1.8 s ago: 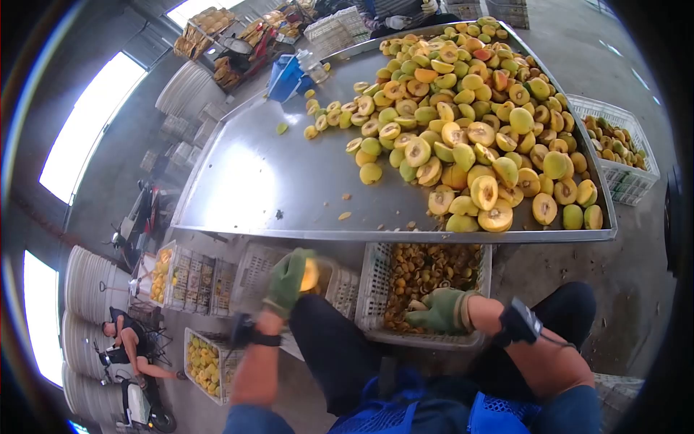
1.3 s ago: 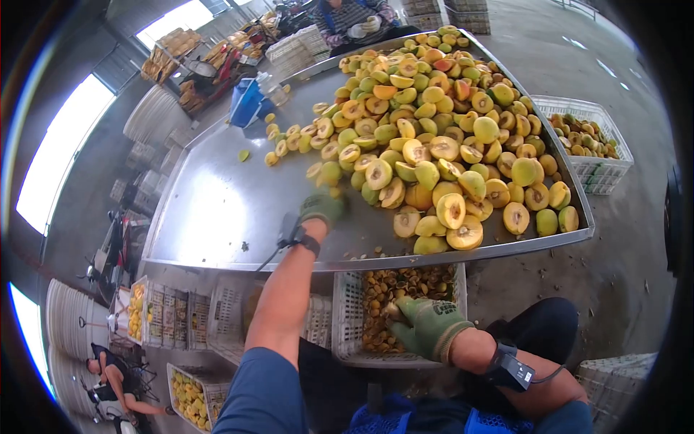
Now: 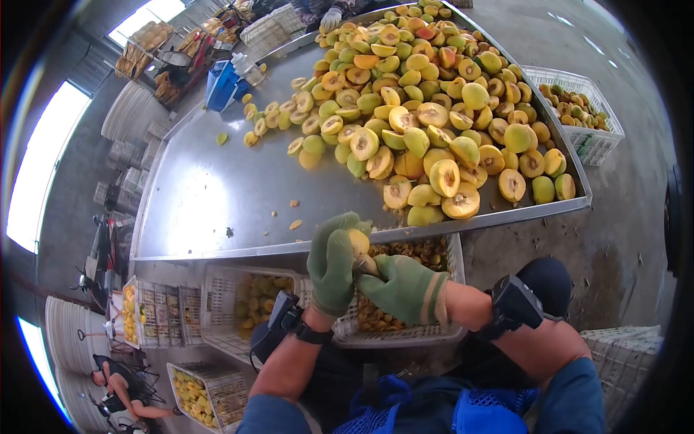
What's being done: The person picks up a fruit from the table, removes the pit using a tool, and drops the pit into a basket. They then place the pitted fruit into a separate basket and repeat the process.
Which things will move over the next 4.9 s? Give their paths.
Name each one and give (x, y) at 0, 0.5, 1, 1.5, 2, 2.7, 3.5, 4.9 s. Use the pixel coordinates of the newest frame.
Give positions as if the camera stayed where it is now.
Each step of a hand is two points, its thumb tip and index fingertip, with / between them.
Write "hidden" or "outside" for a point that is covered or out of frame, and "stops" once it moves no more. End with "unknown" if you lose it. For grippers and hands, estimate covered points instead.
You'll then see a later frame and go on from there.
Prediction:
metal pitting tool: (367, 265) (367, 275) (362, 289) (394, 307) (421, 233) (372, 240) (369, 256) (377, 267)
yellow peach half: (356, 244) (357, 262) (358, 277) hidden hidden hidden hidden hidden
yellow-green peach half: (363, 143) (363, 143) (363, 143) (363, 143) (363, 174) (363, 225) (362, 238) (363, 248)
left hand: (336, 235)/(349, 218) (339, 250)/(357, 228) (322, 258)/(358, 239) (256, 271)/(244, 261) (373, 150)/(355, 148) (333, 208)/(357, 197) (341, 225)/(350, 215) (364, 241)/(368, 225)
right hand: (356, 286)/(364, 285) (371, 286)/(379, 307) (372, 306)/(382, 325) (395, 320)/(405, 313) (412, 248)/(418, 251) (364, 253)/(370, 256) (363, 271)/(371, 269) (366, 285)/(379, 300)

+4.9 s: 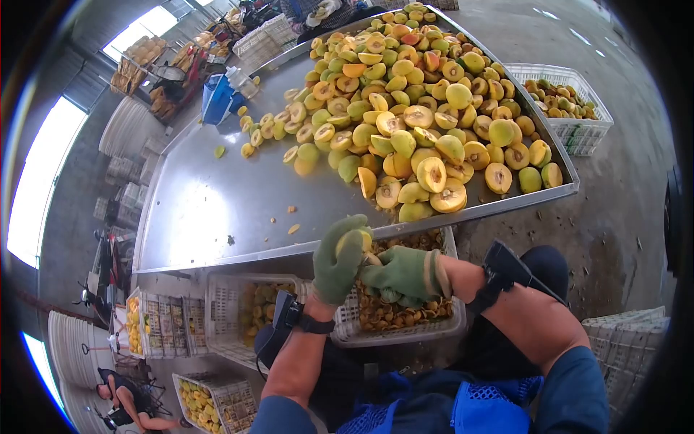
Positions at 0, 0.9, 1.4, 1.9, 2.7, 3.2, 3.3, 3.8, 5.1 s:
metal pitting tool: (370, 260) (362, 269) (357, 286) (398, 282) (373, 237) (372, 250) (372, 251) (371, 251) (367, 259)
yellow-green peach half: (356, 243) (348, 255) (351, 271) hidden hidden hidden hidden hidden hidden
green-skinned peach half: (350, 167) (350, 167) (350, 167) (350, 167) (349, 233) (356, 246) (356, 246) (356, 249) (355, 256)
left hand: (356, 236)/(360, 222) (350, 249)/(357, 225) (327, 268)/(350, 239) (265, 254)/(258, 242) (331, 220)/(353, 200) (346, 232)/(362, 219) (347, 233)/(363, 221) (352, 236)/(366, 224) (343, 237)/(362, 231)
right hand: (361, 277)/(374, 291) (369, 275)/(384, 295) (368, 288)/(386, 311) (398, 297)/(412, 290) (372, 252)/(383, 247) (370, 262)/(383, 250) (371, 264)/(383, 252) (372, 267)/(379, 252) (368, 275)/(376, 266)

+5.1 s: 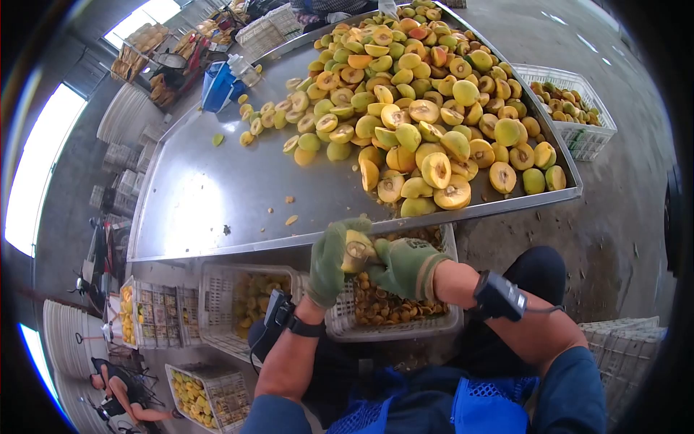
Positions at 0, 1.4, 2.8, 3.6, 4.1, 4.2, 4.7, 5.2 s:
metal pitting tool: (369, 254) (373, 252) (376, 226) (380, 251) (376, 262) (374, 262) (377, 265) (381, 266)
green-skinned peach half: (356, 251) (360, 252) (354, 244) (368, 247) (370, 251) (369, 250) (373, 251) (378, 254)
left hand: (345, 231)/(364, 225) (349, 230)/(366, 225) (337, 234)/(354, 223) (353, 235)/(365, 226) (359, 237)/(370, 231) (355, 235)/(366, 229) (359, 239)/(370, 231) (366, 243)/(377, 231)
right hand: (369, 270)/(376, 261) (378, 265)/(381, 253) (370, 243)/(377, 237) (377, 266)/(382, 262) (373, 281)/(379, 274) (370, 283)/(375, 279) (373, 286)/(377, 286) (379, 284)/(384, 282)

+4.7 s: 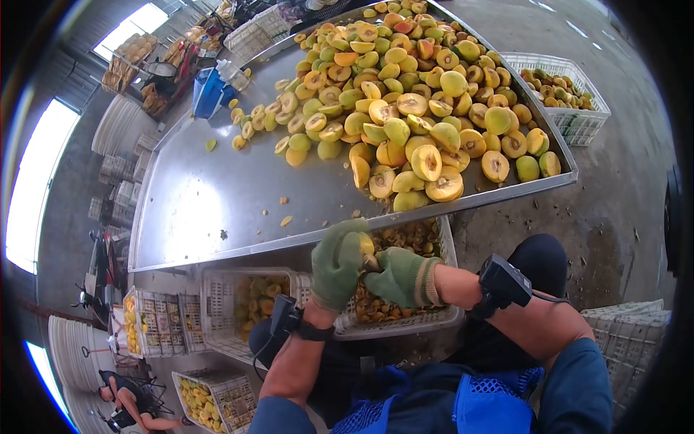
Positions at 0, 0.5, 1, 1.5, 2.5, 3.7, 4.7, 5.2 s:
metal pitting tool: (371, 261) (376, 262) (372, 266) (367, 264) (361, 260) (370, 260) (372, 257) (397, 282)
green-skinned peach half: (364, 247) (371, 250) (364, 254) (360, 243) (356, 244) (361, 250) (254, 268) hidden
left hand: (350, 236)/(361, 228) (358, 240)/(368, 227) (359, 247)/(366, 234) (341, 232)/(359, 219) (335, 227)/(360, 220) (341, 234)/(368, 226) (237, 259)/(255, 247) (294, 295)/(281, 286)
right hand: (368, 283)/(372, 282) (374, 281)/(379, 277) (369, 285)/(366, 288) (361, 287)/(367, 289) (360, 287)/(371, 295) (378, 284)/(385, 277) (374, 274)/(387, 271) (398, 296)/(404, 293)

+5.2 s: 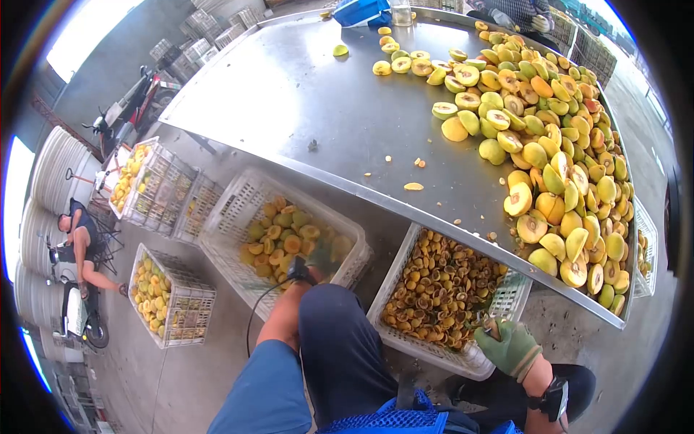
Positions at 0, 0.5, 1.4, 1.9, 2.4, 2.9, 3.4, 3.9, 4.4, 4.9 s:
metal pitting tool: (490, 325) (488, 320) (582, 269) (539, 272) (524, 284) (516, 289) (517, 292) (523, 295) (536, 310) (534, 326)
orange peach half: (518, 200) (518, 200) (512, 205) (500, 250) (507, 265) (503, 263) (510, 267) (513, 269) (514, 276) (491, 284)
left hand: (335, 254)/(326, 236) (309, 263)/(308, 253) (540, 212)/(531, 203) (516, 235)/(519, 242) (531, 257)/(529, 252) (526, 258)/(526, 251) (534, 263)/(532, 251) (541, 271)/(538, 255) (545, 282)/(549, 260) (516, 267)/(524, 250)
right hand: (484, 340)/(488, 339) (477, 334)/(480, 334) (578, 268)/(557, 277) (531, 282)/(529, 280) (521, 293)/(525, 282) (508, 305)/(513, 298) (508, 308)/(503, 304) (515, 319)/(510, 321) (525, 338)/(518, 345) (528, 350)/(516, 367)

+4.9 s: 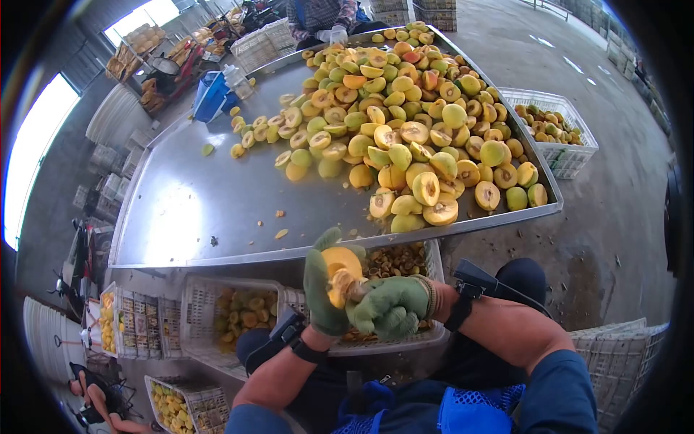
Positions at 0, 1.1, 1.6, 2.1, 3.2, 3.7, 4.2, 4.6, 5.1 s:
metal pitting tool: (354, 289) (400, 279) (380, 242) (366, 250) (370, 268) (371, 273) (375, 274) stops
yellow-orange peach half: (382, 204) (387, 201) (358, 232) (352, 245) (362, 255) (364, 255) (369, 257) (358, 258) (368, 260)
left hand: (317, 256)/(341, 236) (391, 198)/(379, 175) (369, 253)/(366, 225) (333, 232)/(353, 224) (351, 242)/(361, 235) (352, 246)/(361, 236) (352, 249)/(364, 238) (355, 250)/(361, 229) (357, 253)/(370, 232)
right hand: (361, 309)/(362, 325) (397, 291)/(407, 284) (369, 257)/(372, 269) (360, 266)/(364, 268) (365, 282)/(369, 278) (370, 287)/(372, 284) (374, 296)/(382, 303) (372, 295)/(380, 307) (370, 295)/(381, 311)

